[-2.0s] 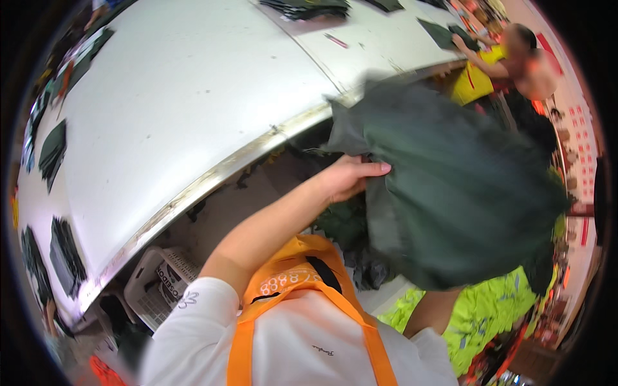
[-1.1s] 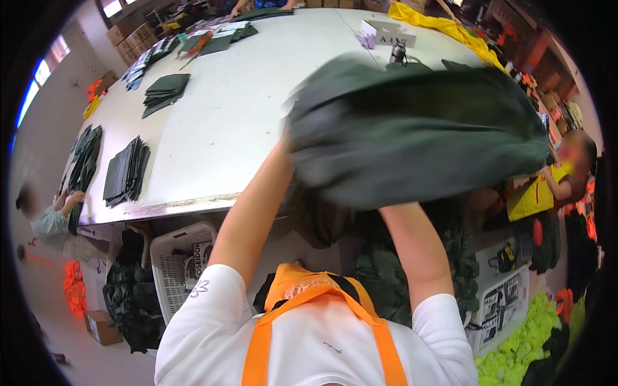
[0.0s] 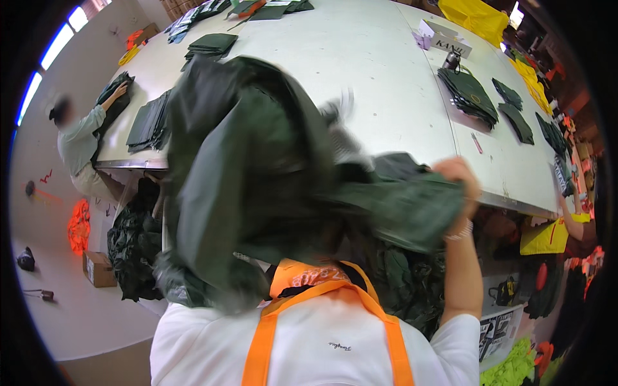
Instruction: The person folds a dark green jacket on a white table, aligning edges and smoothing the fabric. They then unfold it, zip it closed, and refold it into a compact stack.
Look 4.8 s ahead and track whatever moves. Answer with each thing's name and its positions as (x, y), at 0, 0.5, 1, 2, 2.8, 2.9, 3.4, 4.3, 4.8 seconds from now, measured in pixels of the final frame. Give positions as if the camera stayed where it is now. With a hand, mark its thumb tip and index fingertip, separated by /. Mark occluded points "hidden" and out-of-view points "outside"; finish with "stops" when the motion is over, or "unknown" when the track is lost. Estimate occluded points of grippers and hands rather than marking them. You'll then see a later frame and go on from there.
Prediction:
dark green rain jacket: (280, 183) (332, 252) (348, 264) (318, 63) (322, 99) (319, 104) (307, 97) (312, 100) (311, 106)
left hand: (281, 90)/(293, 87) (257, 249)/(259, 250) (265, 256)/(266, 258) (251, 12)/(242, 14) (309, 88)/(303, 98) (325, 108)/(320, 112) (302, 90)/(324, 90) (312, 108)/(315, 110) (340, 91)/(340, 95)
right hand: (440, 178)/(444, 179) (537, 210)/(532, 211) (296, 169)/(297, 169) (431, 40)/(437, 47) (370, 107)/(374, 113) (352, 118)/(363, 117) (346, 94)/(350, 94) (355, 95)/(361, 95) (312, 133)/(311, 137)

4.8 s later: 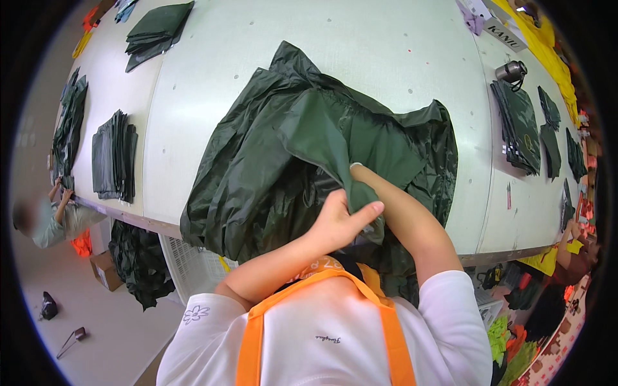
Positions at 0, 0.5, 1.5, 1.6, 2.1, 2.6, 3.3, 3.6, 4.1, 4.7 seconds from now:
dark green rain jacket: (319, 164) (326, 169) (319, 156) (328, 157) (332, 164) (327, 162) (329, 156) (330, 162) (329, 169) (326, 169)
left hand: (376, 208)/(374, 204) (310, 147)/(311, 130) (302, 154)/(292, 142) (290, 144)/(279, 132) (294, 123)/(287, 108) (274, 129)/(258, 113) (344, 149)/(357, 136) (350, 152)/(357, 141) (347, 162)/(349, 144) (334, 152)/(332, 143)
right hand: (318, 178)/(316, 175) (395, 194)/(391, 176) (342, 183)/(352, 169) (324, 197)/(331, 179) (324, 211)/(329, 203) (407, 158)/(425, 154) (342, 178)/(345, 163) (345, 211)/(339, 177) (349, 149)/(358, 157) (345, 146)/(350, 144)

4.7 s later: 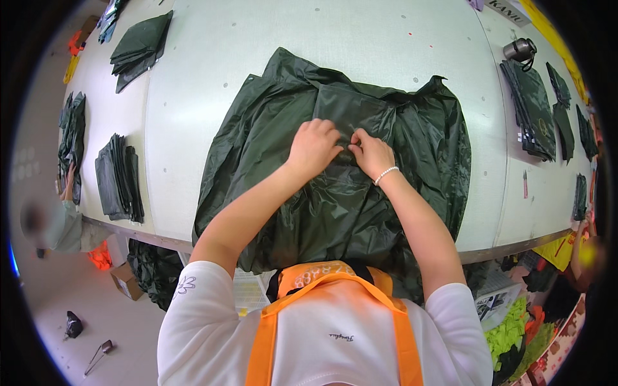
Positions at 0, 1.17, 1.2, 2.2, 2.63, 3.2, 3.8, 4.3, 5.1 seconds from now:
dark green rain jacket: (333, 174) (339, 167) (339, 167) (340, 168) (346, 161) (341, 159) (356, 154) (357, 158) (354, 159)
left hand: (340, 155)/(336, 146) (344, 150)/(348, 139) (344, 150)/(348, 138) (341, 86)/(340, 80) (318, 61)/(323, 58) (372, 106)/(367, 83) (397, 113)/(401, 83) (407, 101)/(396, 89) (360, 74)/(355, 75)
right hand: (351, 147)/(357, 145) (375, 106)/(378, 102) (371, 109)/(375, 104) (360, 122)/(364, 107) (361, 90)/(367, 95) (381, 85)/(383, 80) (409, 97)/(411, 82) (413, 95)/(414, 91) (426, 92)/(430, 91)

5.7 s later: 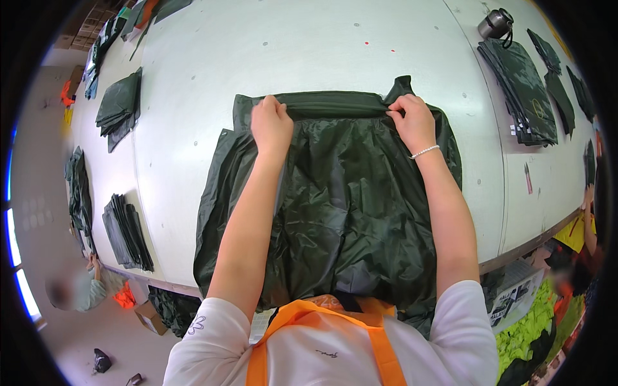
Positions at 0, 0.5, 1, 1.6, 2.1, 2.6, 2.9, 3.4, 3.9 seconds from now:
dark green rain jacket: (330, 198) (346, 197) (334, 199) (317, 230) (302, 285) (292, 285) (289, 295) (291, 299) (289, 308)
small red-handled thread snips: (528, 178) (530, 176) (531, 175) (504, 219) (160, 380) outside outside outside outside
left hand: (280, 107)/(275, 112) (232, 153)/(212, 156) (236, 153)/(233, 146) (226, 176)/(229, 167) (248, 215)/(254, 205) (234, 223)/(241, 209) (246, 228)/(248, 217) (255, 239)/(243, 246) (267, 259)/(261, 268)
right hand: (395, 112)/(400, 111) (515, 173)/(520, 163) (529, 179)/(533, 175) (422, 158)/(423, 152) (258, 209)/(261, 208) (254, 235)/(258, 216) (258, 235)/(265, 221) (295, 250)/(294, 229) (291, 278)/(284, 266)

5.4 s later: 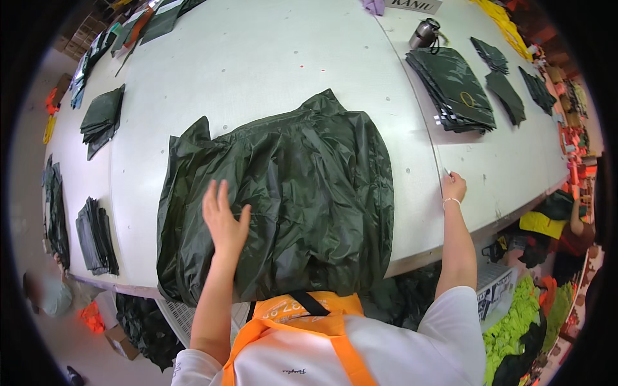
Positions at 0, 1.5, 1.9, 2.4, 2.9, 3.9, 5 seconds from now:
dark green rain jacket: (285, 203) outside outside (154, 328) (174, 149) (235, 203) (240, 205)
left hand: (243, 206)/(222, 181) outside outside unknown
right hand: (447, 176)/(453, 172) (517, 376)/(531, 358) unknown

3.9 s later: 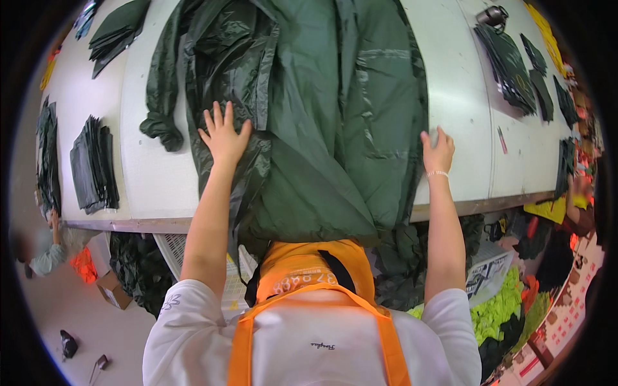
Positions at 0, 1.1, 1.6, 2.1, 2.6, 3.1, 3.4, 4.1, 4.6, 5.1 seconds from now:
dark green rain jacket: (304, 106) (311, 109) (306, 92) (313, 114) (306, 125) (304, 122) (302, 114) (297, 97) (310, 93) (310, 98)
left hand: (246, 125)/(227, 104) (292, 126)/(280, 113) (274, 131)/(264, 114) (284, 136)/(271, 113) (286, 171)/(256, 151) (308, 166)/(311, 161) (288, 174)/(308, 178) (286, 167)/(295, 168) (293, 164)/(303, 161) (302, 164)/(307, 164)
right hand: (425, 141)/(432, 134) (389, 154)/(385, 145) (387, 101)/(369, 109) (416, 198)/(426, 175) (415, 287)/(417, 280) (316, 150)/(312, 148) (316, 140)/(308, 143) (307, 112)/(316, 96) (291, 150)/(295, 149) (312, 153)/(313, 152)

